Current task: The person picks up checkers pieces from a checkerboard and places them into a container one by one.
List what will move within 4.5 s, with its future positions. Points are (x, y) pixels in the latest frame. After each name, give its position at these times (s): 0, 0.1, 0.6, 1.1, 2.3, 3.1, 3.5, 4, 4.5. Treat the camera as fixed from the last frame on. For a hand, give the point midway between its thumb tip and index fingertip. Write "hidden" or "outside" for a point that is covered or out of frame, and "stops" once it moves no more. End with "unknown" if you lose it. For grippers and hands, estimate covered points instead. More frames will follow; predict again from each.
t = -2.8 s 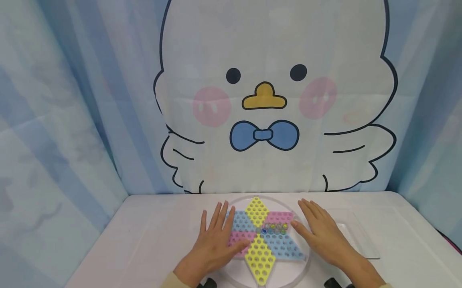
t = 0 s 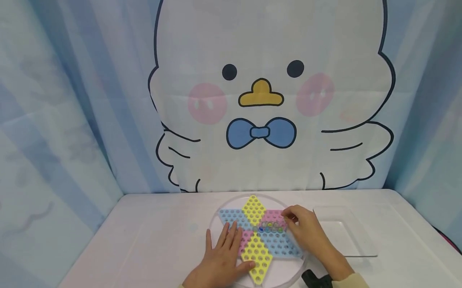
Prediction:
yellow glass marble: (284, 217) (286, 216) (295, 211) (309, 208) (324, 218) (326, 218) hidden hidden hidden
right hand: (284, 216) (286, 215) (297, 209) (309, 204) (325, 216) (325, 215) (322, 204) (306, 203) (294, 210)

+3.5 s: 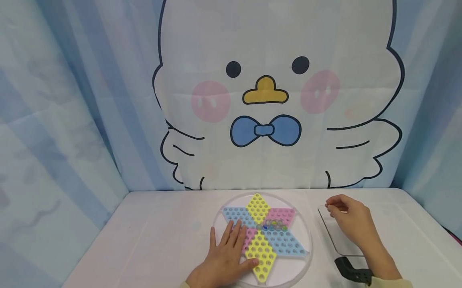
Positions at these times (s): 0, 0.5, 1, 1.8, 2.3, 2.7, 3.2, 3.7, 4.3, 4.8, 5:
green glass marble: (284, 228) (284, 228) (284, 228) (284, 228) (284, 225) (284, 225) (284, 224) (285, 221) (291, 215) (296, 212) (299, 210)
right hand: (327, 203) (311, 202) (298, 209) (285, 221) (283, 224) (283, 224) (284, 223) (285, 221) (290, 213) (295, 210) (299, 207)

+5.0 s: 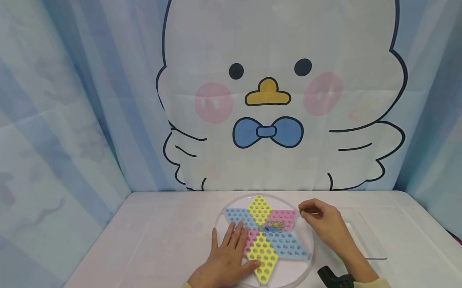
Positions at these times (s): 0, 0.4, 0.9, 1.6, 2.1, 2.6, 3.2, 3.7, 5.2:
green glass marble: (301, 211) (308, 208) (322, 208) (328, 215) (327, 220) (327, 222) hidden hidden hidden
right hand: (301, 208) (308, 206) (320, 204) (327, 213) (327, 219) (326, 220) (324, 209) (310, 208) (281, 220)

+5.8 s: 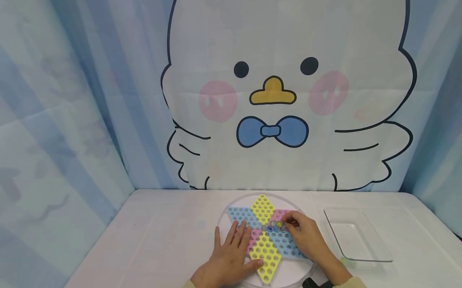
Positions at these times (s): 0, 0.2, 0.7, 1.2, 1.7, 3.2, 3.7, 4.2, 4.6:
dark green glass marble: (284, 223) (284, 224) (285, 223) (287, 219) (292, 215) (318, 207) (327, 207) (332, 210) (333, 216)
right hand: (284, 221) (284, 222) (285, 221) (287, 217) (293, 212) (319, 202) (327, 201) (332, 206) (332, 212)

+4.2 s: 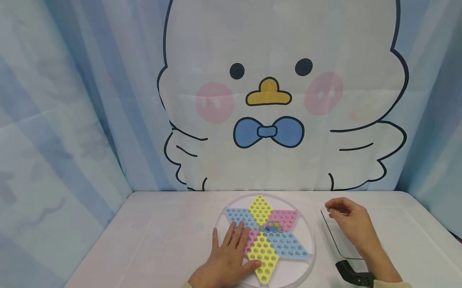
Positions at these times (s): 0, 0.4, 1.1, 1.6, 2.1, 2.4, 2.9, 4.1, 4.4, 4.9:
dark green glass marble: (328, 210) (330, 215) (331, 222) hidden hidden hidden hidden hidden hidden hidden
right hand: (328, 205) (329, 211) (330, 218) (332, 213) (328, 202) (319, 201) (307, 206) (281, 224) stops

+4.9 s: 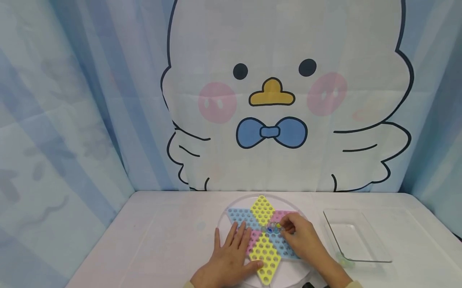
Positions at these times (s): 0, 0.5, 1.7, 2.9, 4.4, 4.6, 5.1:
clear glass marble: (282, 228) (282, 227) (297, 216) (319, 209) (332, 216) (332, 218) (332, 224)
right hand: (282, 228) (282, 226) (297, 212) (317, 206) (332, 213) (331, 214) (332, 220)

